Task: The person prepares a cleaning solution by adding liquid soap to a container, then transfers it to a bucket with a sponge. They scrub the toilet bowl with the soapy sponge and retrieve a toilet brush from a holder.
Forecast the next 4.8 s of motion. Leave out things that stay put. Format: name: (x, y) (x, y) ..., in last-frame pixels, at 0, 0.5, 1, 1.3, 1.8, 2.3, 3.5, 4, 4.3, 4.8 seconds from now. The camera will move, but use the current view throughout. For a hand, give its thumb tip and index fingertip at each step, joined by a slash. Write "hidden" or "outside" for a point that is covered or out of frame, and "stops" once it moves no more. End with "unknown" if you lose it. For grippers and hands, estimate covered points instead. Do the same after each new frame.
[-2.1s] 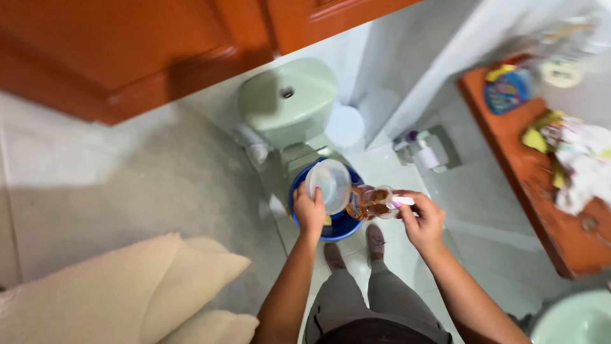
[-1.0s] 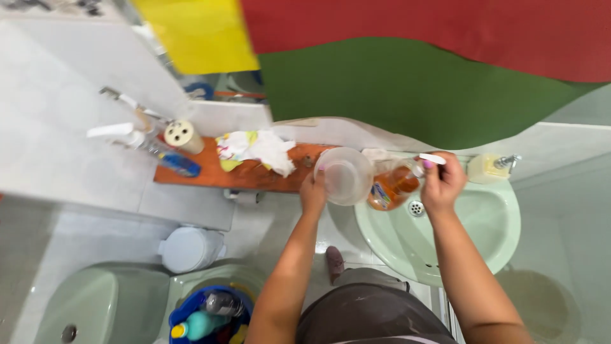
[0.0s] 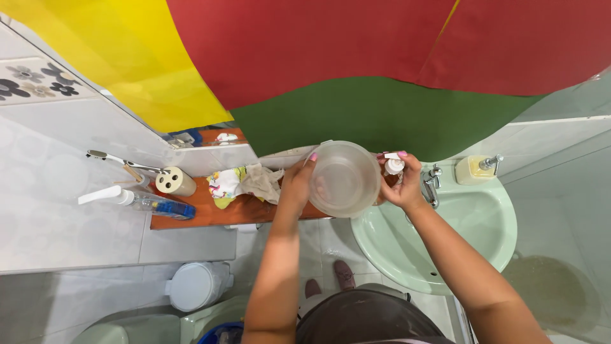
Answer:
clear round plastic container: (343, 179) (351, 172) (349, 173) (350, 182) (364, 182) (361, 182) stops
orange soap pump bottle: (389, 178) (392, 175) (392, 171) (394, 172) (400, 170) (398, 169) (395, 170) (394, 168) stops
left hand: (314, 156)/(320, 162) (323, 143)/(328, 149) (323, 145)/(326, 151) (328, 150)/(333, 158) (351, 148)/(353, 159) (351, 148)/(353, 158) (351, 151)/(349, 159) stops

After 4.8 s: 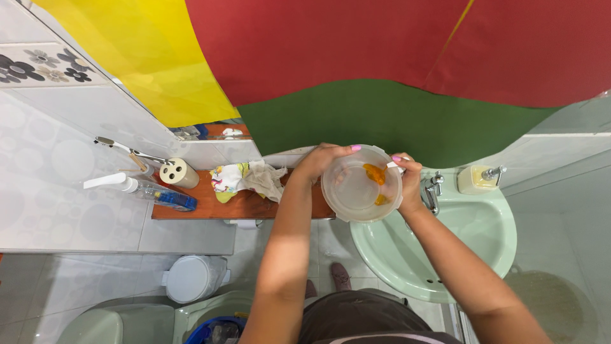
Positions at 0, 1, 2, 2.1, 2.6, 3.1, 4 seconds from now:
clear round plastic container: (362, 183) (285, 190) (350, 254) (376, 259) (411, 223) (414, 226) (413, 229)
orange soap pump bottle: (395, 170) (338, 186) (287, 168) stops
chrome faucet handle: (437, 179) (437, 179) (437, 179) (437, 179) (429, 169) (434, 168) (435, 170)
left hand: (354, 151)/(351, 160) (250, 165)/(258, 171) (326, 235)/(326, 234) (359, 238)/(355, 237) (396, 215)/(386, 211) (396, 215)/(391, 215) (393, 217)/(388, 219)
right hand: (370, 187)/(395, 161) (333, 170)/(346, 134) (397, 202)/(401, 188) (426, 197)/(433, 183) (432, 177)/(432, 176) (444, 175)/(430, 164) (445, 177)/(431, 166)

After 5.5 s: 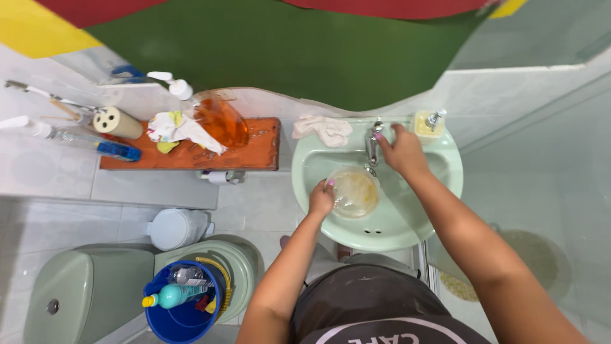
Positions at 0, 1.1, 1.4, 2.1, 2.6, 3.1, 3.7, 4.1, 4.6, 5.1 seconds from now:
clear round plastic container: (353, 192) (272, 160) (278, 157) (307, 157) (319, 151) (328, 141) stops
off-white cleaning rag: (323, 129) (323, 129) (323, 129) (315, 129) (355, 136) (374, 185) (374, 183) (374, 183) (377, 180) (372, 191)
left hand: (332, 182)/(332, 182) (241, 166)/(241, 163) (243, 159)/(245, 156) (277, 157)/(283, 155) (292, 150)/(292, 145) (301, 140)/(298, 137) (322, 162)/(323, 163) (350, 196)/(354, 197) (358, 190)/(362, 186) (350, 194)/(350, 197)
right hand: (379, 136)/(393, 129) (286, 152)/(285, 147) (291, 152)/(293, 147) (332, 138)/(334, 119) (365, 135)/(374, 138) (393, 188)/(387, 185) (386, 145)/(392, 143) (382, 142)/(383, 125) (386, 140)/(386, 123) (387, 143)/(388, 127)

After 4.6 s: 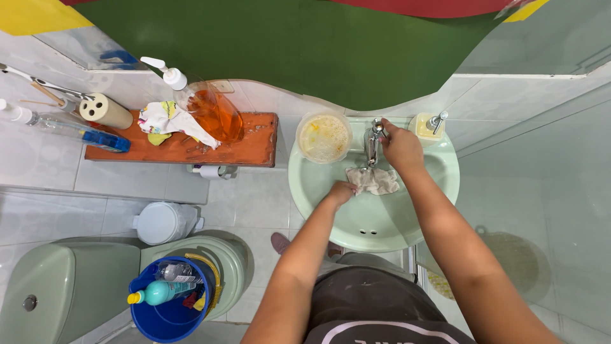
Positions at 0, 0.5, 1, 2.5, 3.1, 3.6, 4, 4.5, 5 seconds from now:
off-white cleaning rag: (372, 181) (368, 192) (367, 194) (345, 213) stops
teal bottle with yellow cap: (161, 292) (161, 292) (161, 292) (161, 292) (162, 305) (167, 304) (145, 332) outside outside
yellow sponge: (200, 302) (200, 302) (200, 302) (200, 302) (200, 302) hidden hidden hidden (234, 289)
left hand: (354, 190)/(358, 186) (345, 194)/(345, 196) (351, 203)/(354, 203) (175, 313)/(175, 308) (171, 333)/(174, 329) (167, 331)/(175, 328) (154, 328)/(132, 336) outside outside
right hand: (385, 140)/(384, 123) (385, 143)/(387, 127) (374, 132)/(389, 139) (159, 285)/(169, 281) (153, 307)/(143, 297) (162, 310)/(156, 302) outside/(119, 338) (122, 333)/(120, 331) (232, 284)/(235, 280)

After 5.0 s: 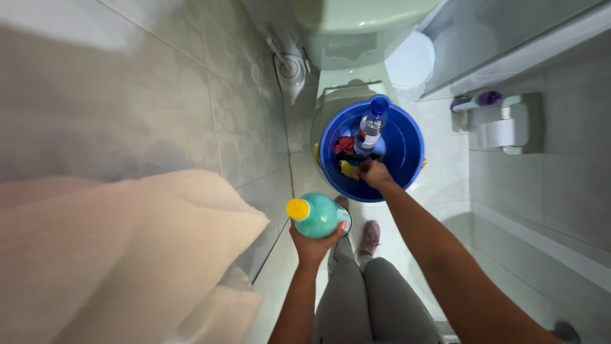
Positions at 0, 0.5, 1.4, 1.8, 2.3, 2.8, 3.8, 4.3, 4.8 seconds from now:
teal bottle with yellow cap: (318, 216) (321, 228) outside outside outside outside outside outside outside
yellow sponge: (350, 170) (340, 151) outside outside outside stops
left hand: (343, 229)/(308, 207) (349, 245)/(316, 220) outside outside outside outside outside outside outside
right hand: (360, 172)/(361, 170) (341, 149)/(345, 158) outside outside outside outside outside outside outside

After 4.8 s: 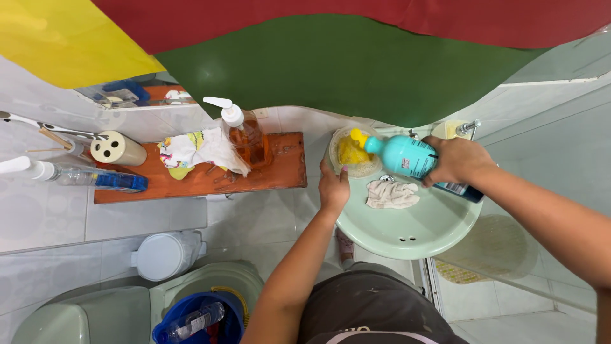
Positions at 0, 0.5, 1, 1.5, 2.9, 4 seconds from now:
teal bottle with yellow cap: (417, 161) (421, 162) (424, 163) (428, 159) (391, 207) (297, 155)
left hand: (343, 169)/(326, 160) (339, 170)/(325, 163) (336, 171)/(326, 164) (331, 172)/(320, 165) (379, 177)/(388, 150) (306, 140)/(287, 114)
right hand: (424, 186)/(425, 143) (429, 189)/(429, 145) (431, 188)/(435, 148) (438, 186)/(442, 148) (386, 232)/(389, 193) (327, 177)/(329, 143)

